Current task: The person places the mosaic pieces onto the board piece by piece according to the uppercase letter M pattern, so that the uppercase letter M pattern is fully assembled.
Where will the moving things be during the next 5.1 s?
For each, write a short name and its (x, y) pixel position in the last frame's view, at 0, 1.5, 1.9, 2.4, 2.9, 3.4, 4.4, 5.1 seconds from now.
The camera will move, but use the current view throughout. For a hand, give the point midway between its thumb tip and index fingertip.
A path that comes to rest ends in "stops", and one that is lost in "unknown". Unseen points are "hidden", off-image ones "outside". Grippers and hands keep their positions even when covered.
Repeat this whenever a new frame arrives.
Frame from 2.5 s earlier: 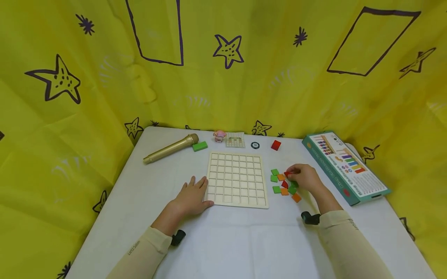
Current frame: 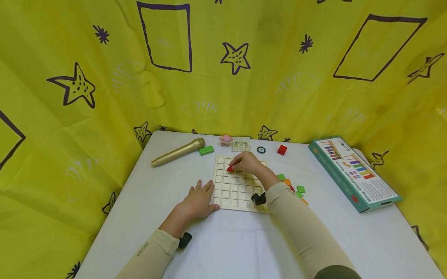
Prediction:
right hand: (234, 168) (230, 172) (230, 172) (238, 167) (255, 166) (268, 168) (282, 176) (284, 178)

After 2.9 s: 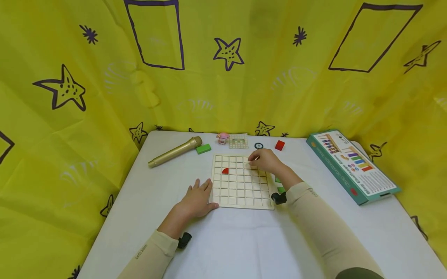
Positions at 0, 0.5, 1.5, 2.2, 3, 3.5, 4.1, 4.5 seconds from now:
green square mosaic piece: (279, 173) (279, 173) (279, 173) (279, 173) (276, 169) (267, 166) (254, 162) (246, 163)
right hand: (252, 163) (266, 164) (280, 172) (282, 174) (279, 169) (270, 163) (257, 162) (250, 162)

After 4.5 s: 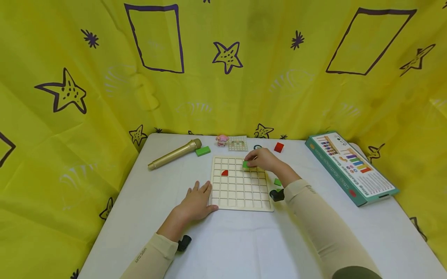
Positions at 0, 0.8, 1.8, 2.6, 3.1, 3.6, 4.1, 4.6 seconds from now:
green square mosaic piece: (245, 165) (234, 171) stops
right hand: (249, 164) (237, 169) (235, 173) (239, 171) (250, 171) (261, 170) (272, 172) (282, 175)

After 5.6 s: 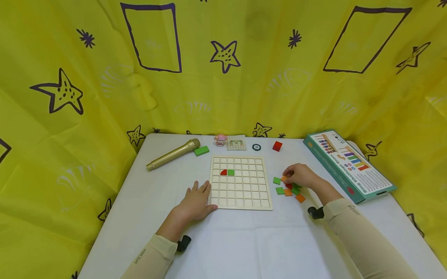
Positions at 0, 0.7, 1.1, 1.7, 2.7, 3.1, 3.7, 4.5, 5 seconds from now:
orange square mosaic piece: (284, 179) (284, 178) (282, 176) (274, 171) (253, 167) (246, 169) (241, 171) (238, 173) (237, 173)
right hand: (287, 180) (286, 179) (285, 175) (276, 169) (256, 166) (249, 167) (243, 169) (241, 172) (241, 172)

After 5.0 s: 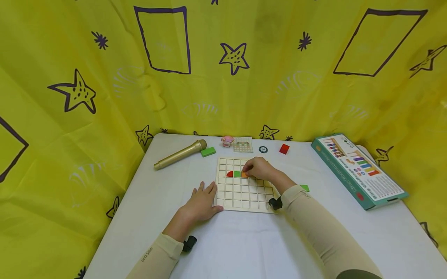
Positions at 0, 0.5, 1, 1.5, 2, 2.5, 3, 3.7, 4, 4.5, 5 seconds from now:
green square mosaic piece: (282, 184) (282, 184) (282, 184) (282, 184) (282, 184) (282, 184) (282, 184) (282, 183) (282, 183) (278, 178) (271, 175)
right hand: (248, 174) (249, 173) (257, 171) (267, 173) (275, 177) (282, 180) (284, 183) (284, 183) (284, 183) (282, 177) (274, 173)

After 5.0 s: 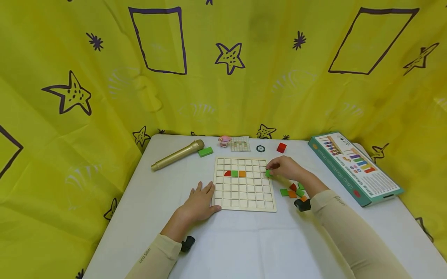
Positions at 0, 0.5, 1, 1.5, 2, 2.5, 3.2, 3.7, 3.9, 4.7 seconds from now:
green square mosaic piece: (268, 174) (260, 172) (252, 172) (249, 174) stops
right hand: (271, 172) (263, 170) (256, 170) (253, 173) (253, 174) (257, 173) (273, 175) (281, 179) (285, 181) (294, 186)

